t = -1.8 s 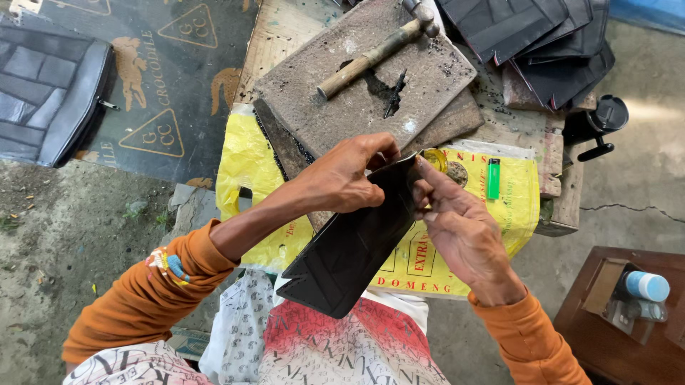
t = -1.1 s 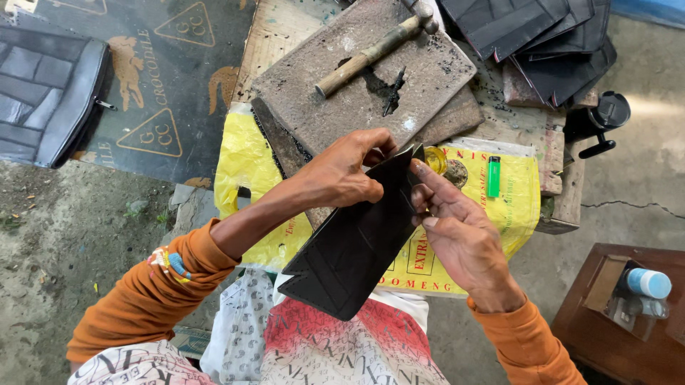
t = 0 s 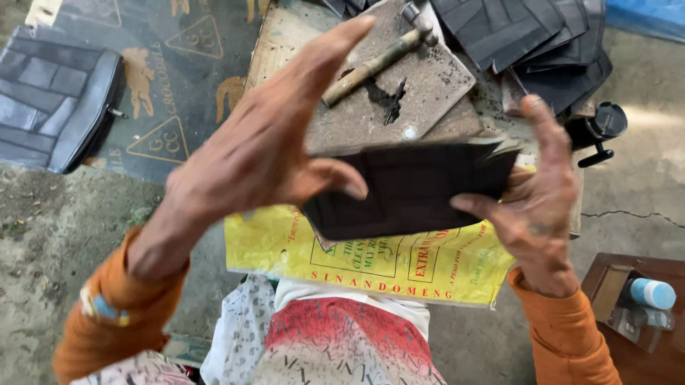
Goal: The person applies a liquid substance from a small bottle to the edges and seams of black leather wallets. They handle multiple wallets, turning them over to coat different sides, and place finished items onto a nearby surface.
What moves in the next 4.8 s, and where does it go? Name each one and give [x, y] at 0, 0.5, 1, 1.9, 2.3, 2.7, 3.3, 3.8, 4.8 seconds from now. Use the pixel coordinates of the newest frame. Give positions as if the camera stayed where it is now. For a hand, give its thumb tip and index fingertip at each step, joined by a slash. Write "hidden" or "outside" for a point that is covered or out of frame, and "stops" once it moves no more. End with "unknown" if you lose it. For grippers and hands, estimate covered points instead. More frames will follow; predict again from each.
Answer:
black patchwork leather wallet: [407, 190] [361, 124] [313, 140] [328, 155] [342, 153] [343, 153] [343, 152] [345, 153] [338, 152]
left hand: [355, 202]/[349, 58] [374, 203]/[367, 160] [331, 181]/[323, 159] [351, 190]/[336, 167] [366, 191]/[346, 161] [367, 190]/[352, 164] [367, 189]/[346, 161] [368, 190]/[350, 161] [363, 179]/[347, 157]
right hand: [458, 193]/[529, 102] [424, 164]/[472, 97] [458, 186]/[431, 170] [460, 164]/[456, 153] [420, 164]/[463, 122] [429, 168]/[441, 131] [439, 164]/[435, 140] [457, 153]/[447, 127] [456, 186]/[434, 182]

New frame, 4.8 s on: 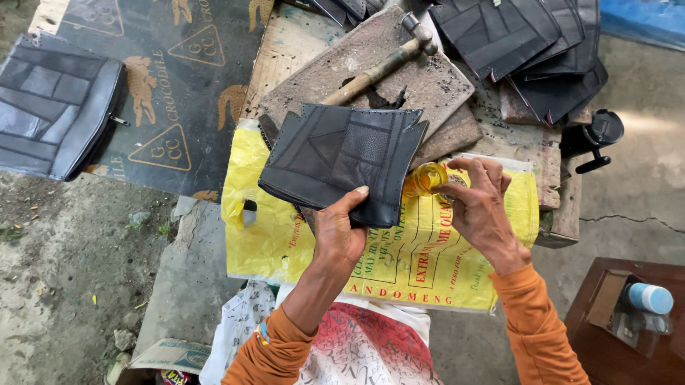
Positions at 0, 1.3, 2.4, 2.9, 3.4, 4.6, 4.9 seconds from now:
black patchwork leather wallet: [340, 164] [348, 158] [341, 152] [346, 153] [350, 151] [351, 152] [354, 165]
left hand: [364, 191]/[349, 168] [370, 183]/[361, 168] [355, 176]/[352, 169] [362, 176]/[356, 166] [365, 174]/[363, 167] [367, 176]/[361, 165] [375, 194]/[357, 169]
right hand: [457, 197]/[434, 193] [430, 184]/[422, 162] [447, 199]/[438, 191] [436, 192]/[439, 183] [431, 211]/[406, 196] [447, 207]/[414, 201] [457, 178]/[442, 152]

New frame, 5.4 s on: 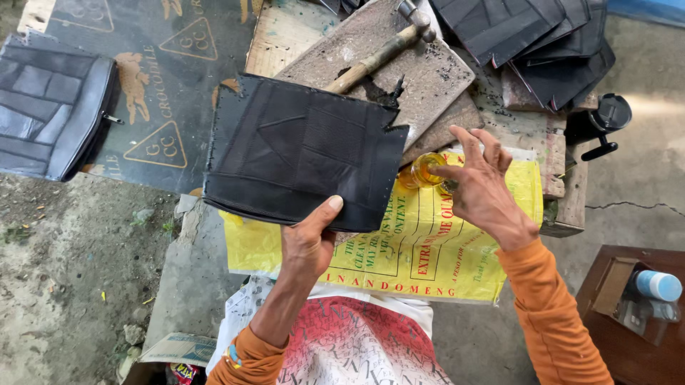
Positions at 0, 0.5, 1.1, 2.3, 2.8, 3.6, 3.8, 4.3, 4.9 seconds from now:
black patchwork leather wallet: [304, 155] [305, 164] [317, 163] [323, 161] [322, 162] [323, 159] [325, 160] [322, 160] [331, 150]
left hand: [335, 203]/[323, 177] [339, 206]/[323, 183] [348, 208]/[344, 193] [354, 209]/[346, 190] [353, 208]/[337, 183] [357, 205]/[340, 180] [357, 205]/[338, 178] [354, 200]/[333, 172] [363, 199]/[341, 171]
right hand: [465, 191]/[435, 176] [462, 190]/[439, 184] [447, 172]/[433, 149] [442, 179]/[421, 158] [442, 181]/[418, 162] [444, 189]/[412, 182] [446, 185]/[414, 177] [456, 185]/[435, 182] [439, 184]/[425, 163]

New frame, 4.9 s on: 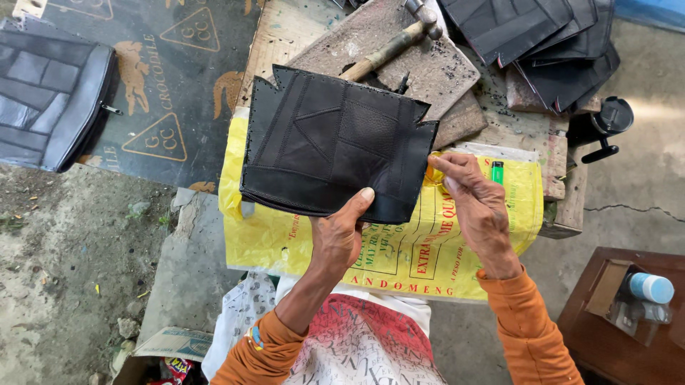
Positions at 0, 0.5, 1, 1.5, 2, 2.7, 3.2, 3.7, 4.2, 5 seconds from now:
left hand: [368, 196]/[346, 166] [371, 197]/[343, 165] [369, 193]/[343, 169] [368, 188]/[355, 171] [365, 189]/[345, 169] [359, 185]/[337, 162] [366, 191]/[348, 166] [367, 203]/[353, 177] [375, 208]/[372, 201] [362, 214]/[372, 196]
right hand: [446, 182]/[433, 161] [450, 180]/[435, 160] [445, 191]/[427, 177] [444, 203]/[416, 200] [443, 204]/[415, 199] [441, 220]/[417, 212] [430, 197]/[433, 166] [448, 178]/[456, 134] [462, 176]/[464, 138] [467, 187]/[459, 138]

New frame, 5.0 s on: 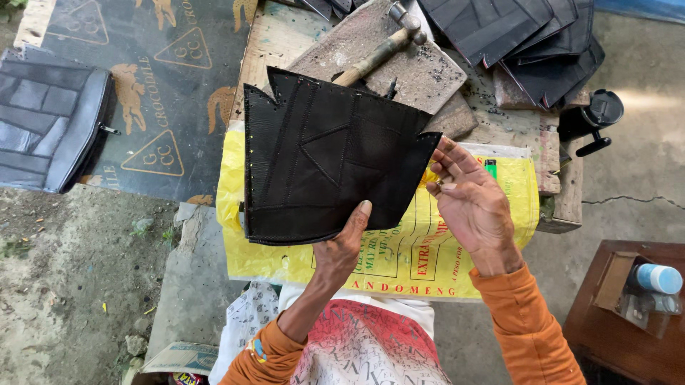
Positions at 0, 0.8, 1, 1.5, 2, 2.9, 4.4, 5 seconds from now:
black patchwork leather wallet: [332, 156] [299, 148] [284, 150] [319, 175] [122, 35] outside [25, 43] [25, 43]
black patchwork leather wallet: [47, 136] [47, 136] [47, 136] [47, 136] [47, 136] [47, 136] [47, 136] [46, 161]
left hand: [356, 220]/[364, 202] [345, 185]/[340, 179] [336, 182]/[320, 171] [288, 193]/[308, 172] [130, 100]/[82, 67] [70, 24]/[12, 15] outside [67, 205]/[72, 211]
right hand: [453, 188]/[443, 141] [406, 243]/[393, 191] [411, 246]/[389, 224] [453, 214]/[451, 188] [424, 192]/[426, 167] [420, 186]/[417, 161] [426, 189]/[420, 167] [425, 193]/[419, 169]

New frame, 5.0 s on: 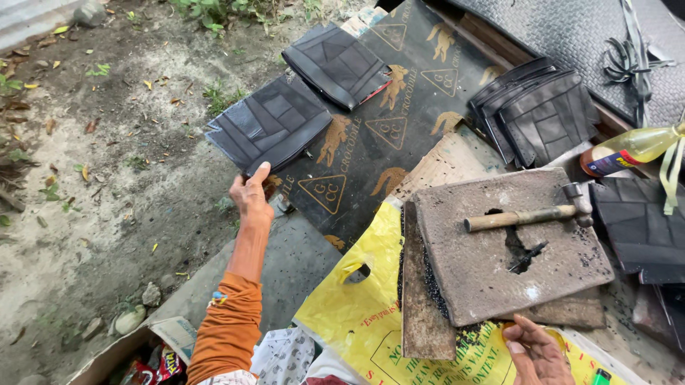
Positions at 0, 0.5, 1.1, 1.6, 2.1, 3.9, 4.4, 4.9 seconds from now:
left hand: [263, 162]/[258, 166] [249, 157]/[244, 161] [218, 107]/[215, 101] [220, 113]/[218, 110] [259, 51]/[214, 29] [294, 54]/[269, 24] unknown
right hand: [512, 346]/[517, 320] [505, 346]/[513, 319] [506, 343]/[513, 320] [503, 340]/[510, 317] [497, 338]/[502, 311] [493, 338]/[500, 310] [500, 353]/[509, 329] outside

